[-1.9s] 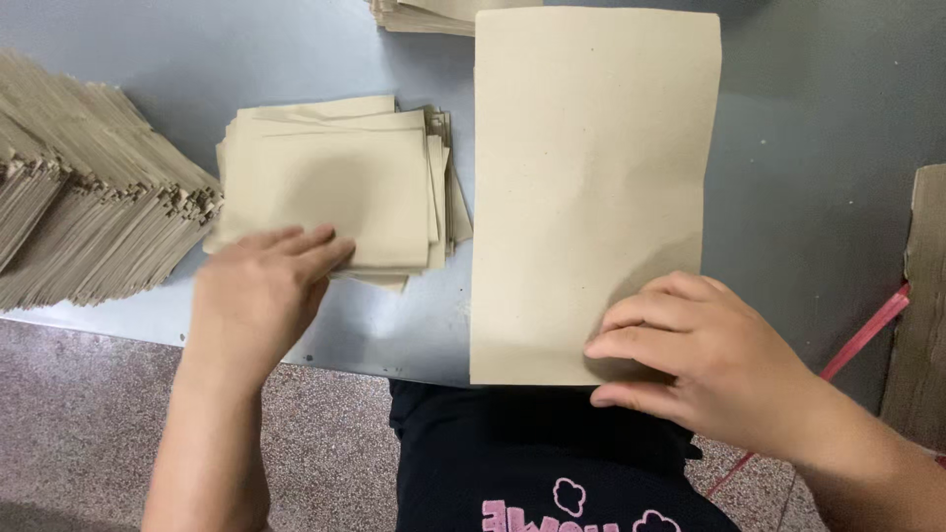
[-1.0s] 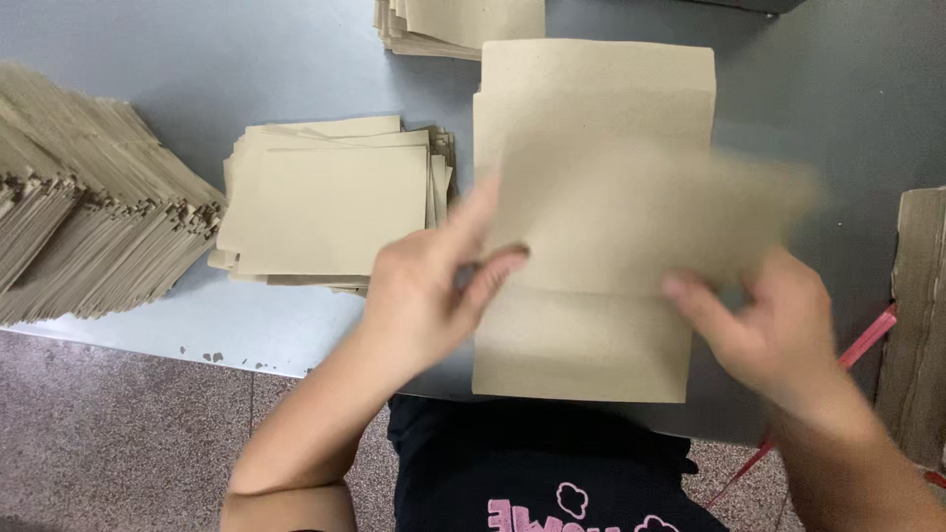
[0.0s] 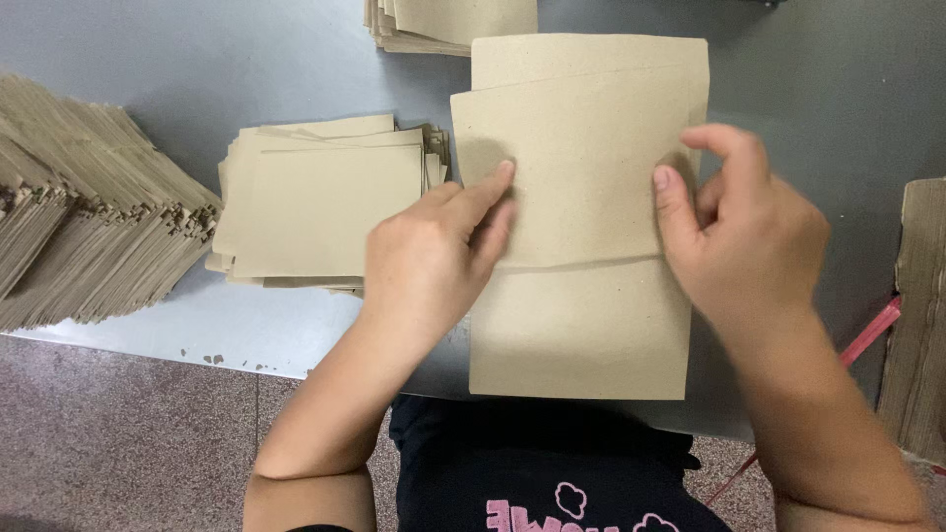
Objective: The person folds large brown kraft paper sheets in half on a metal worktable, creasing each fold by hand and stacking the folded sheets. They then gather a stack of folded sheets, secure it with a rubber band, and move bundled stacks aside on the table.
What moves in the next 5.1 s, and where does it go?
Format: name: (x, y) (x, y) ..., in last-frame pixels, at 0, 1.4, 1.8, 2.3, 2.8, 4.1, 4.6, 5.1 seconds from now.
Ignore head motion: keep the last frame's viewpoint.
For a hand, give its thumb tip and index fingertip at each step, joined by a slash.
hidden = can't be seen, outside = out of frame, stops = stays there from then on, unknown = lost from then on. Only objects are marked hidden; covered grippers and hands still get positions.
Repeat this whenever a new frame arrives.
brown kraft paper sheet: (579, 171) (338, 225) (329, 217) stops
brown kraft paper sheet: (579, 328) (592, 206) (590, 210) (588, 210) (586, 206) (605, 305) (594, 217) (583, 215)
left hand: (511, 211)/(507, 170) (290, 282)/(331, 253) (528, 417)/(556, 366) (518, 426)/(540, 354) (521, 363)/(524, 344) (521, 340)/(542, 324) (516, 266)/(441, 142) (510, 257)/(520, 225)
right hand: (662, 176)/(701, 133) (600, 395)/(586, 354) (601, 411)/(585, 347) (609, 415)/(582, 341) (611, 404)/(585, 336) (656, 346)/(642, 307) (655, 269)/(679, 276) (653, 258)/(689, 287)

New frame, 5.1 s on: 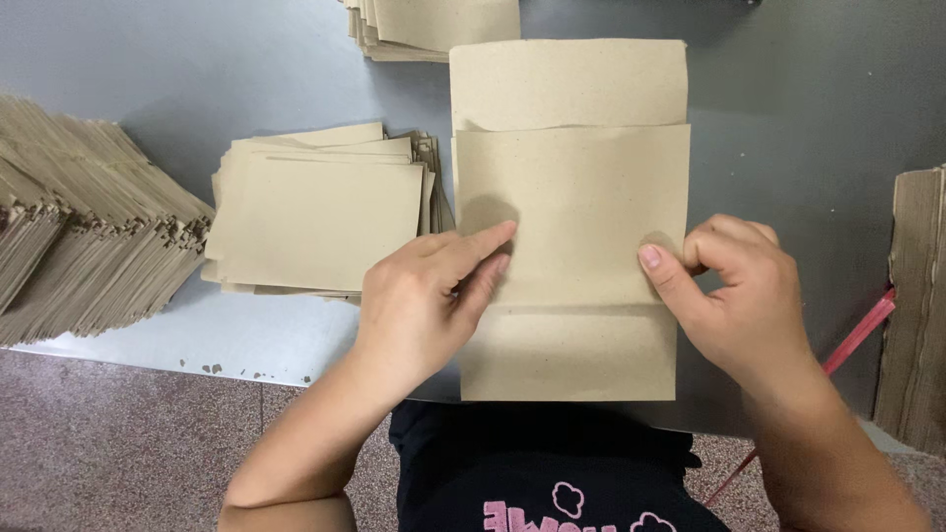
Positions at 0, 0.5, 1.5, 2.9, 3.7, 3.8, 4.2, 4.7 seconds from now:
brown kraft paper sheet: (571, 216) (574, 218) (330, 225) (312, 217) stops
brown kraft paper sheet: (568, 352) (568, 352) (576, 212) (558, 211) (562, 207) (564, 207) (561, 206) (549, 209)
left hand: (501, 260)/(510, 228) (521, 309)/(503, 230) (308, 291)/(329, 259) (491, 275)/(500, 229) (519, 295)/(475, 213) (497, 290)/(458, 204) (513, 309)/(545, 262) (443, 307)/(476, 272)
right hand: (645, 256)/(682, 284) (563, 380)/(573, 305) (602, 413)/(576, 366) (640, 258)/(705, 163) (584, 338)/(580, 296) (636, 329)/(631, 297) (594, 391)/(605, 353) (594, 393)/(590, 360)

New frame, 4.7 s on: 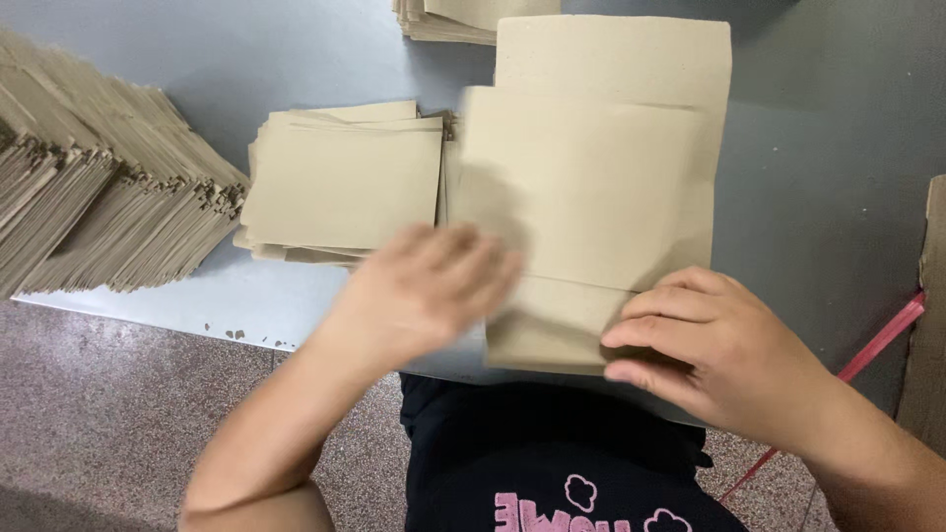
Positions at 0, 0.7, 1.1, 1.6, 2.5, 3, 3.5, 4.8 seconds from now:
brown kraft paper sheet: (579, 189) (352, 164) (352, 164) (352, 164) (352, 164) hidden hidden hidden
brown kraft paper sheet: (576, 322) (603, 253) (611, 170) (597, 169) (601, 166) (351, 189) (345, 174) (345, 174)
brown kraft paper sheet: hidden (595, 321) (595, 321) (595, 321) (595, 321) (603, 195) (602, 200) (600, 266)
left hand: (464, 287)/(499, 254) (505, 317)/(549, 280) (518, 239)/(461, 143) (521, 221)/(520, 198) (550, 287)/(596, 233) (336, 239)/(357, 217) (539, 419)/(543, 342) (532, 312)/(548, 294)
right hand: (611, 380)/(609, 347) (667, 411)/(668, 384) (683, 243)/(735, 172) (680, 224)/(704, 175) (674, 338)/(704, 313) (607, 386)/(596, 354) (604, 403)/(601, 372) (667, 387)/(632, 347)

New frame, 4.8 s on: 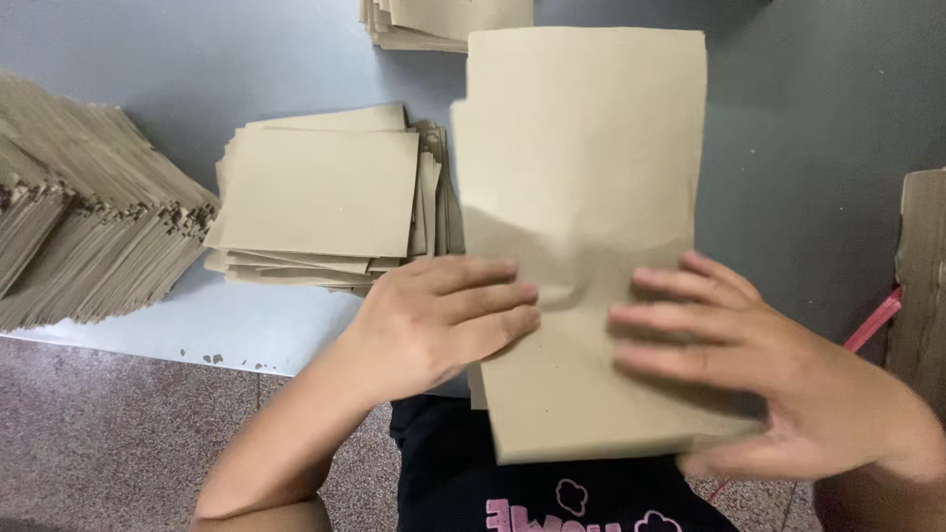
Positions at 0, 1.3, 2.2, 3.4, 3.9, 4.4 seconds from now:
brown kraft paper sheet: (582, 281) (568, 187) (399, 147) (312, 173) stops
brown kraft paper sheet: (585, 62) (585, 62) (585, 208) (579, 215) (586, 256) (590, 183)
left hand: (518, 325)/(532, 307) (514, 251)/(496, 203) (358, 246)/(379, 213) (508, 387)/(539, 348) (485, 321)/(527, 296) (502, 223)/(442, 119)
right hand: (654, 395)/(618, 356) (591, 265)/(595, 251) (609, 379)/(593, 349) (605, 387)/(581, 341) (643, 410)/(627, 383) (685, 237)/(749, 161)

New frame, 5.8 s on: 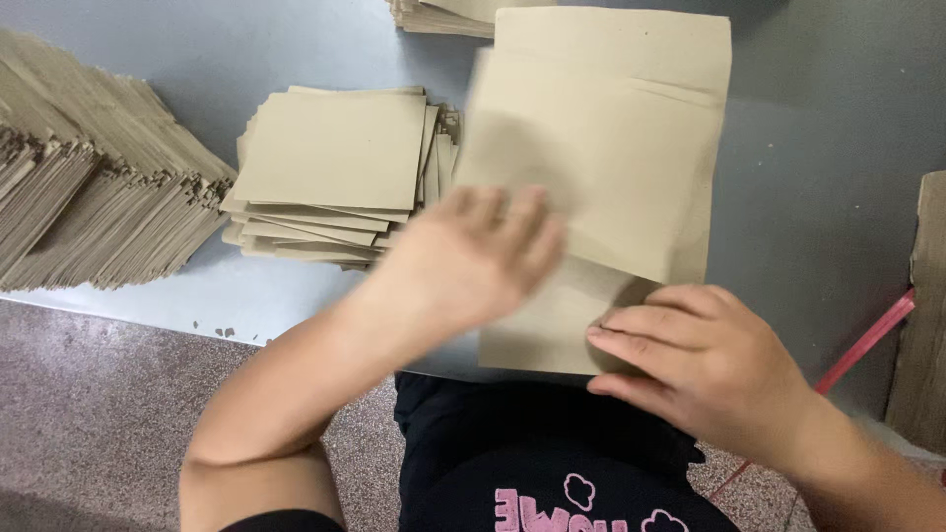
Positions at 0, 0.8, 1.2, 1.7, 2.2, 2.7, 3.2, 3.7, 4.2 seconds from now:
brown kraft paper sheet: (579, 166) (346, 182) (346, 182) (346, 182) (346, 182) (346, 182) (346, 182) (346, 182) hidden
brown kraft paper sheet: (562, 319) (604, 186) (605, 186) (604, 195) (598, 218) (586, 193) (583, 187) (587, 186) (354, 175)
brown kraft paper sheet: hidden hidden hidden hidden (589, 339) (589, 339) (589, 339) (589, 339) (602, 190)
left hand: (499, 261)/(537, 222) (545, 402)/(549, 345) (541, 378)/(538, 329) (509, 278)/(545, 258) (529, 300)/(537, 285) (509, 225)/(492, 142) (546, 275)/(508, 204) (561, 321)/(583, 252) (358, 248)/(366, 226)
right hand: (599, 385)/(599, 338) (601, 384)/(601, 346) (607, 393)/(601, 345) (630, 383)/(603, 313) (677, 272)/(677, 247) (679, 216)/(713, 155) (557, 327)/(559, 289) (638, 365)/(643, 333) (606, 383)/(597, 352)

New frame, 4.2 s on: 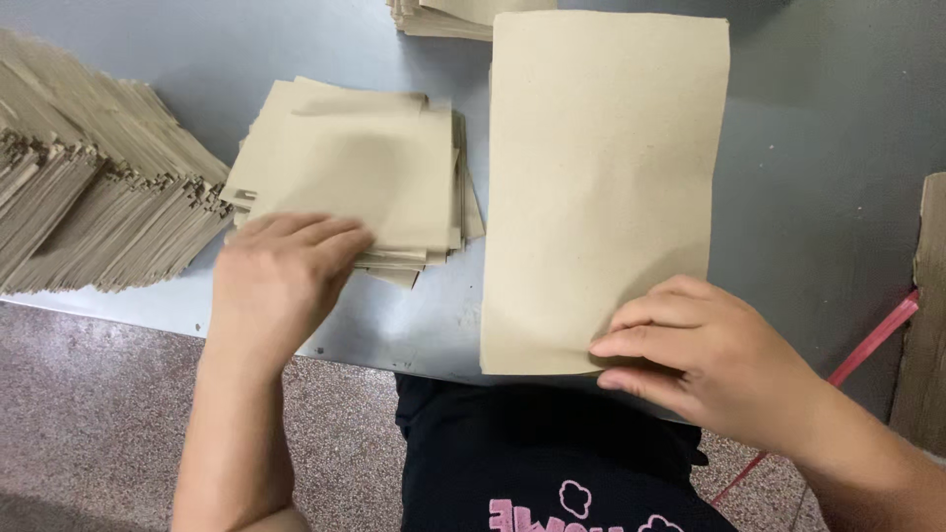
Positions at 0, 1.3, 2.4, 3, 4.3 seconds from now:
brown kraft paper sheet: (355, 177) (342, 159) (342, 159) hidden hidden
brown kraft paper sheet: (602, 192) (606, 174) (519, 146) (342, 169) (342, 169)
brown kraft paper sheet: hidden (588, 323) (595, 272) (603, 193) (591, 189)
left hand: (359, 250)/(366, 228) (532, 210)/(538, 179) (439, 243)/(464, 214) (507, 389)/(530, 331) (516, 216)/(523, 200)
right hand: (607, 386)/(597, 354) (680, 232)/(714, 156) (595, 387)/(589, 339) (612, 379)/(593, 341) (667, 228)/(729, 153)

